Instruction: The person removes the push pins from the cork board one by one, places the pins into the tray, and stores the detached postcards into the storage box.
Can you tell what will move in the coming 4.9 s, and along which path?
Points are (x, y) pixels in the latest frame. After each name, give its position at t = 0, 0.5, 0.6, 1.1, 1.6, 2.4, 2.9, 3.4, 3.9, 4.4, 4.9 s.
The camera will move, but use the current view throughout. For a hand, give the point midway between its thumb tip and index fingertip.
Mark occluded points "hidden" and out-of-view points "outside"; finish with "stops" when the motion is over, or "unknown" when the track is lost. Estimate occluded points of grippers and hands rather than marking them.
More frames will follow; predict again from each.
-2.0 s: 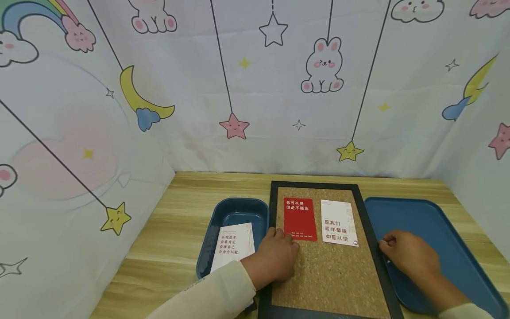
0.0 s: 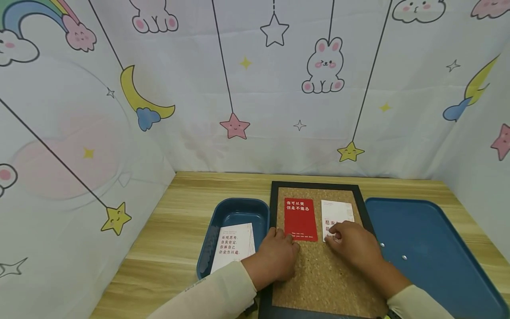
left hand: (288, 262) (288, 259) (288, 259) (288, 259) (288, 260) (289, 261) (288, 261) (289, 260) (290, 258) (291, 246) (282, 237)
right hand: (323, 235) (310, 238) (310, 238) (309, 236) (306, 236) (308, 232) (307, 224) (310, 226) (311, 227) (314, 224) (317, 225)

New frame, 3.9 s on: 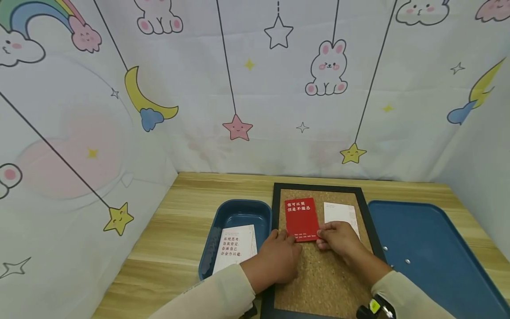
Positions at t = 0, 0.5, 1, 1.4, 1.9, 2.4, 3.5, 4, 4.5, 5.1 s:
left hand: (292, 261) (293, 249) (284, 239) (272, 236) (258, 235) (243, 234) (225, 231) (218, 228) (210, 226) (210, 228)

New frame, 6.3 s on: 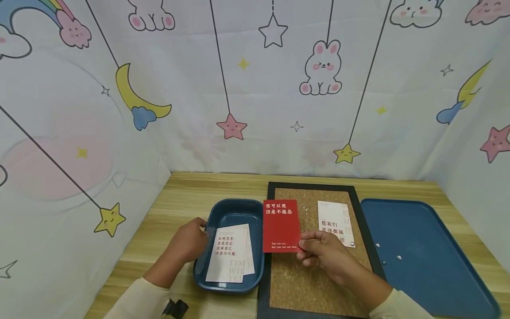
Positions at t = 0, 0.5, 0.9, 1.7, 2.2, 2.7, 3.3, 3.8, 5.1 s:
red postcard with white text: (281, 226) (276, 228) (271, 229) (262, 232) (255, 233) (249, 234) (240, 236) (234, 237) (242, 260)
right hand: (294, 238) (289, 240) (284, 241) (275, 243) (270, 243) (265, 244) (260, 245) (256, 247) (263, 249)

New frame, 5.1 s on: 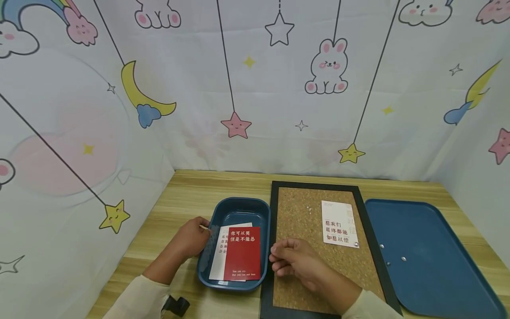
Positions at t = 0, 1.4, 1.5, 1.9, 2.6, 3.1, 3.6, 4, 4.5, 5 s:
left hand: (206, 227) (244, 226) (249, 228) (265, 234) (283, 242) (293, 248) (298, 251) (303, 253) (308, 255) (313, 253)
right hand: (267, 248) (298, 240) (300, 240) (306, 238) (316, 238) (324, 238) (331, 236) (336, 235) (342, 233) (346, 232)

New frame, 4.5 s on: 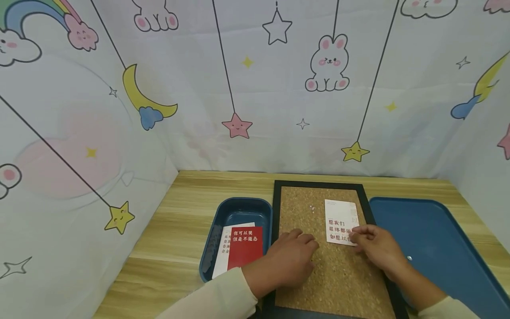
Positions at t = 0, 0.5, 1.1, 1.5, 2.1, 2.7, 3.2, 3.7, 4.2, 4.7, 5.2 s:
left hand: (310, 254) (316, 253) (319, 252) (319, 251) (321, 251) (322, 251) (323, 251) (324, 252) (324, 256) stops
right hand: (345, 232) (350, 231) (353, 235) (353, 238) (354, 242) stops

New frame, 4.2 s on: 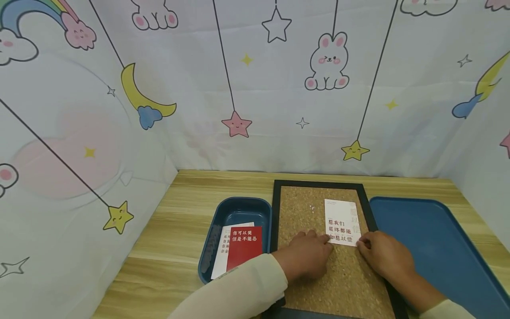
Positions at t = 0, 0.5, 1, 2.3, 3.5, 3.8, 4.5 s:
right hand: (353, 244) (354, 245) (355, 243) (363, 239) (377, 241) stops

